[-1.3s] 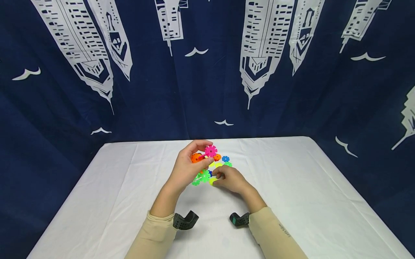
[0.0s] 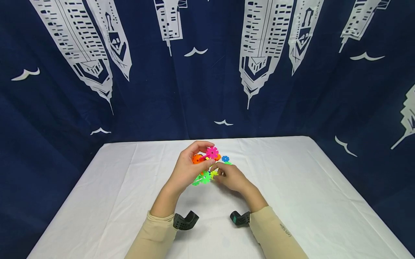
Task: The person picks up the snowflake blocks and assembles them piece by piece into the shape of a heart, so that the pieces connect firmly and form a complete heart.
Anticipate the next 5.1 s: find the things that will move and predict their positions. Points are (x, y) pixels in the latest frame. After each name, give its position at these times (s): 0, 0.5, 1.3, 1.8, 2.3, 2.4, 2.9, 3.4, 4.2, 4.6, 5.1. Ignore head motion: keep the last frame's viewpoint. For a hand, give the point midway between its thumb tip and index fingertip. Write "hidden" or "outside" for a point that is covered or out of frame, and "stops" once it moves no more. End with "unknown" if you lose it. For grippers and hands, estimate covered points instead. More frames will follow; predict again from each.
multicolored snowflake block chain: (199, 160) (200, 160) (200, 160) (200, 160) (198, 160) (198, 160) (198, 160) (202, 168) (203, 162) (200, 157) (199, 157)
yellow snowflake block: (214, 173) (222, 152) (223, 150) (223, 149) (223, 150) (223, 150) (222, 151) (221, 152) (214, 155) (211, 151) (210, 150)
right hand: (217, 175) (225, 151) (228, 148) (228, 148) (226, 150) (226, 150) (225, 151) (228, 150) (220, 155) (219, 153) (215, 170)

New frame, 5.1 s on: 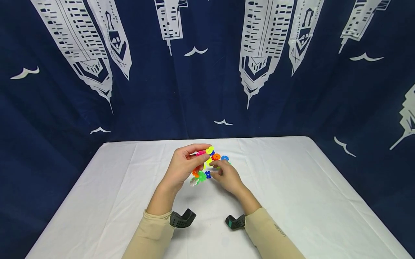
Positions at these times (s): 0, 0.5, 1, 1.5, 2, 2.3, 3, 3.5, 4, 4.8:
dark blue snowflake block: (208, 174) (210, 174) (210, 178) (212, 170) (219, 154) (222, 149) (221, 150) stops
right hand: (214, 170) (212, 174) (213, 179) (214, 171) (219, 157) (223, 148) (223, 148) (220, 149) stops

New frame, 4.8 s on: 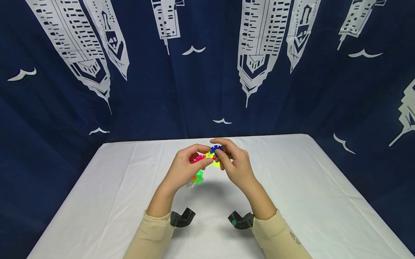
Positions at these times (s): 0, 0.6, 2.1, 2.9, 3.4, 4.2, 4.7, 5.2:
multicolored snowflake block chain: (198, 159) (194, 156) (186, 155) (189, 157) (192, 160) stops
yellow snowflake block: (209, 155) (203, 151) (193, 152) (196, 154) (200, 157) stops
dark blue snowflake block: (216, 150) (209, 147) (201, 146) (204, 148) (208, 152) (208, 153) stops
green snowflake block: (200, 173) (200, 173) (201, 177) (204, 180) (204, 179) (211, 168) (219, 148) (218, 149)
left hand: (217, 156) (211, 146) (206, 147) (208, 149) (213, 153) (215, 154) (217, 155) (218, 157)
right hand: (217, 147) (216, 142) (204, 178) (206, 181) (207, 180) (212, 158) (225, 146) (225, 146)

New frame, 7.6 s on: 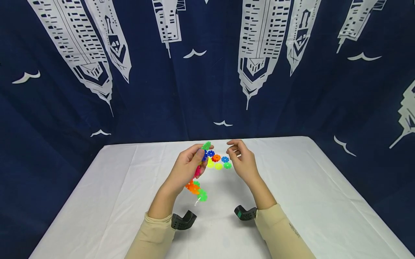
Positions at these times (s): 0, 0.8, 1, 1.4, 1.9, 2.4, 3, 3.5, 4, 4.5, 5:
green snowflake block: (207, 146) (206, 146) (205, 147) (205, 146) (206, 148) (210, 151) (215, 155) (215, 156) (215, 156) (212, 154) (206, 154)
green snowflake block: (228, 165) (228, 165) (227, 167) (229, 169) (230, 166) (229, 148) (227, 149) (222, 150) (222, 150) (216, 150) (209, 149)
left hand: (215, 150) (212, 150) (212, 150) (212, 149) (214, 148) (217, 153) (222, 159) (222, 160) (222, 158) (220, 153) (214, 147)
right hand: (232, 147) (232, 166) (232, 168) (232, 169) (235, 163) (233, 144) (232, 146) (226, 150) (226, 149) (223, 148) (224, 145)

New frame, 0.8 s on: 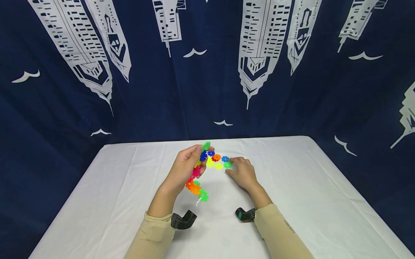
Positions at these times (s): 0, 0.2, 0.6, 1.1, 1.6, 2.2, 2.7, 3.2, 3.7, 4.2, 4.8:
dark blue snowflake block: (204, 155) (203, 156) (203, 155) (205, 157) (204, 157) (205, 159) (206, 159) (206, 159) (205, 158) (199, 160) (193, 158)
green snowflake block: (206, 146) (205, 146) (205, 146) (207, 147) (210, 151) (215, 155) (215, 156) (216, 156) (212, 154) (206, 154) (199, 154)
green snowflake block: (228, 165) (227, 166) (229, 169) (231, 166) (229, 148) (227, 149) (222, 150) (222, 150) (216, 150) (209, 148) (205, 149)
left hand: (213, 149) (212, 150) (212, 148) (214, 148) (217, 153) (222, 158) (222, 160) (222, 158) (220, 152) (214, 147) (213, 148)
right hand: (232, 165) (232, 167) (232, 169) (235, 163) (233, 144) (232, 145) (227, 149) (226, 149) (223, 148) (224, 145) (201, 176)

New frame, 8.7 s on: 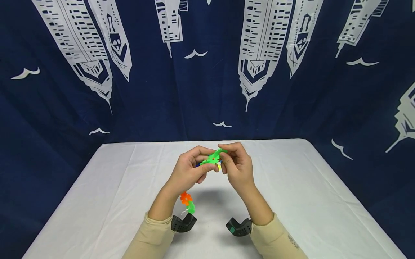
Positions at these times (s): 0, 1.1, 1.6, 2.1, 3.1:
multicolored snowflake block chain: (199, 167) (209, 158) (214, 144) (204, 142) (217, 157)
yellow snowflake block: hidden (212, 154) (222, 141) (212, 142) hidden
dark blue snowflake block: (198, 165) (219, 151) (231, 139) (219, 144) (225, 173)
green snowflake block: (205, 163) (226, 148) (238, 138) (227, 146) (228, 178)
green snowflake block: (213, 158) (235, 145) (248, 137) (234, 147) (229, 182)
green snowflake block: (220, 152) (245, 143) (259, 136) (241, 149) (231, 188)
left hand: (220, 161) (212, 149) (208, 152) (194, 144) (208, 150)
right hand: (224, 150) (246, 143) (260, 136) (241, 142) (220, 152)

